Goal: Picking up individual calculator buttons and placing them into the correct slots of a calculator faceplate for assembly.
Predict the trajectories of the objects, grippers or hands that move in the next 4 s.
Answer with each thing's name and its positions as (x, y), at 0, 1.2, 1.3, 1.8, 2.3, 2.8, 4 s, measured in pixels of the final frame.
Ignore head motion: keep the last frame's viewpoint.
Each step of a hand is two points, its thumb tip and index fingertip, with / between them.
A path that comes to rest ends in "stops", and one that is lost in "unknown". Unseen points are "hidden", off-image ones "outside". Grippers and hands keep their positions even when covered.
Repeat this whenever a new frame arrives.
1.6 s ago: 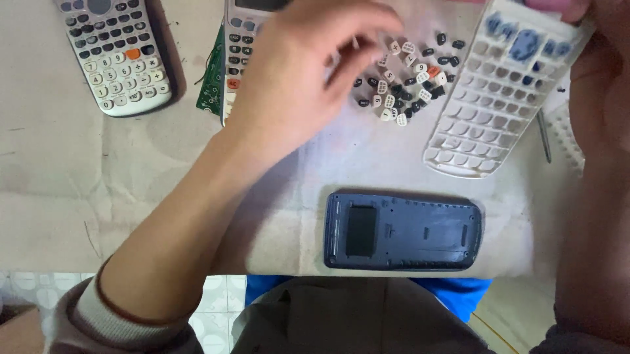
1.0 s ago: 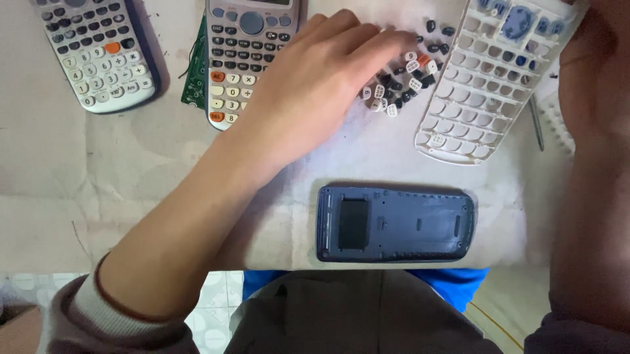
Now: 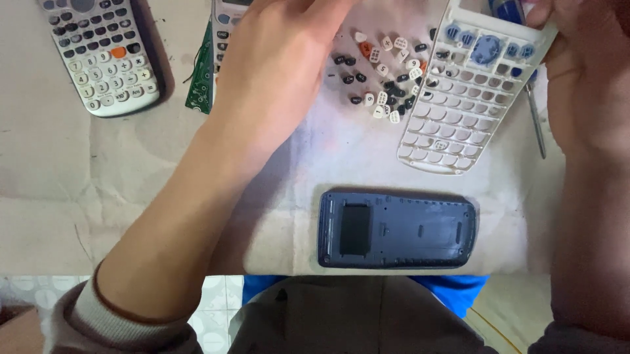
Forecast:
white calculator faceplate: (471, 87) (469, 88) (468, 89) (455, 96) (386, 120) (347, 79) (344, 75)
left hand: (284, 42)/outside (296, 57)/(364, 9) (301, 58)/(358, 10) (360, 38)/(350, 39) (392, 36)/(366, 63) outside/(293, 43) outside/(289, 44)
right hand: outside/(536, 26) (555, 11)/(539, 25) (553, 11)/(539, 24) (536, 17)/(520, 31) (440, 70)/(445, 22) (395, 90)/(400, 65) (411, 76)/(401, 64)

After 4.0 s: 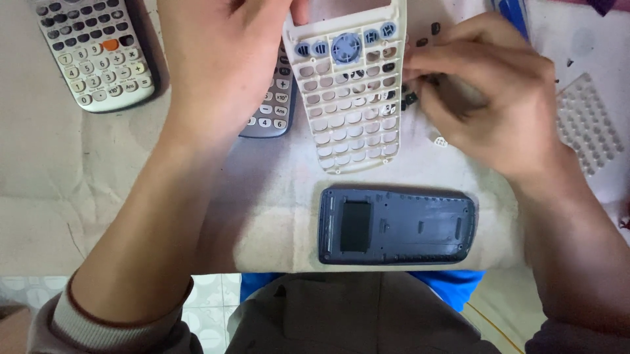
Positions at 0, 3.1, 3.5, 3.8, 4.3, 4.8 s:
white calculator faceplate: (348, 69) (452, 84) (453, 82) (455, 81) (456, 82) (458, 77)
right hand: (416, 70)/(407, 58) (535, 22)/(520, 39) (528, 25)/(515, 26) (532, 23)/(517, 27) (535, 22)/(511, 29) (538, 20)/(533, 9)

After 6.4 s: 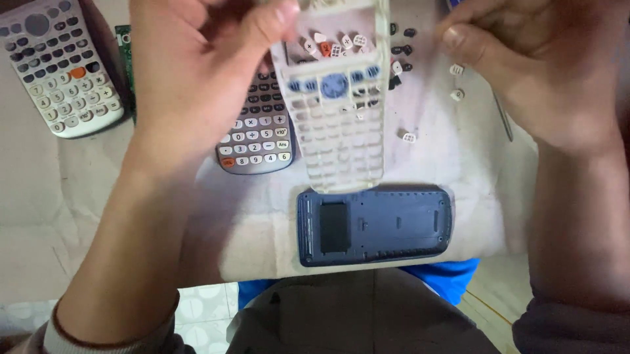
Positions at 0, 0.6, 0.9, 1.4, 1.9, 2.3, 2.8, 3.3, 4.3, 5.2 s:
white calculator faceplate: (335, 90) (320, 80) (320, 82) (315, 78) (316, 79) (321, 87) (313, 78) (318, 80) hidden (307, 71)
small black button: hidden hidden hidden hidden (418, 50) (421, 63) (434, 59) hidden hidden hidden
left hand: (296, 4)/(289, 17) outside/(267, 18) outside/(267, 6) outside/(254, 22) outside outside outside/(254, 0) outside/(256, 17) unknown
right hand: (443, 38)/(441, 29) (373, 98)/(374, 81) (374, 97)/(376, 78) (372, 107)/(370, 90) (412, 55)/(431, 22) (427, 68)/(428, 12) (441, 66)/(441, 8) (428, 60)/(437, 16) (392, 121)/(390, 71) (466, 19)/(467, 8)

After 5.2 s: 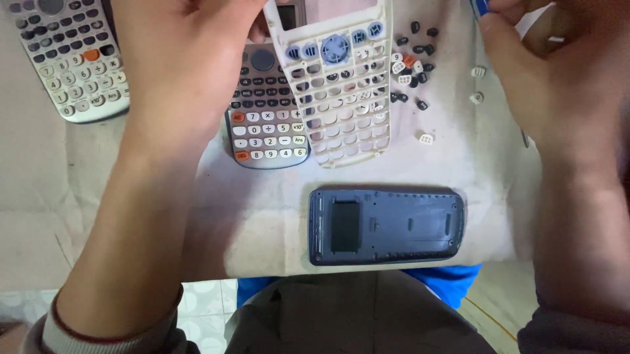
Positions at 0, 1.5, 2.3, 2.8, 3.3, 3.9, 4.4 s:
white calculator faceplate: (338, 64) (347, 68) (347, 69) (349, 69) stops
small black button: hidden hidden (434, 97) (439, 117) (423, 104) stops
left hand: outside/(247, 17) outside/(287, 11) outside outside outside outside outside
right hand: (498, 20)/(502, 9) (442, 53)/(459, 29) (438, 93)/(446, 63) (444, 125)/(437, 97) (437, 115)/(434, 70) (416, 96)/(418, 65) (420, 87)/(422, 64)

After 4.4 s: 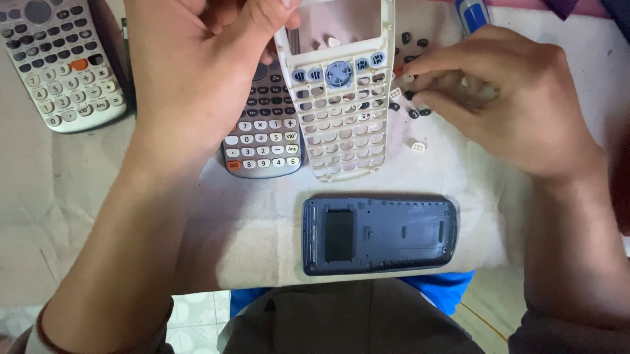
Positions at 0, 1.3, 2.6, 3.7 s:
white calculator faceplate: (340, 80) (340, 82) (337, 81) (323, 77)
left hand: outside/(290, 1) outside outside/(288, 10) outside/(270, 15)
right hand: (409, 97)/(410, 75) (424, 81)/(424, 54) (389, 76)/(390, 62) (369, 53)/(374, 28)

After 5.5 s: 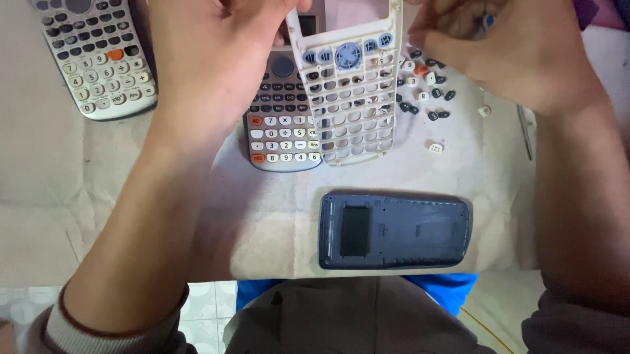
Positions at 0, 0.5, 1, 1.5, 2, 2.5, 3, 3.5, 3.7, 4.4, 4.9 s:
white calculator faceplate: hidden (353, 67) (368, 73) (384, 83) (387, 83) (385, 84) (385, 82) (384, 82) (383, 82) (384, 89) (387, 95)
small white button: hidden hidden (494, 85) (494, 85) (485, 74) (467, 73) stops
small white zero button: (484, 110) (484, 110) (484, 110) (484, 110) (484, 110) (484, 110) (469, 94) stops
right hand: (415, 37)/(416, 35) (414, 32)/(405, 20) unknown

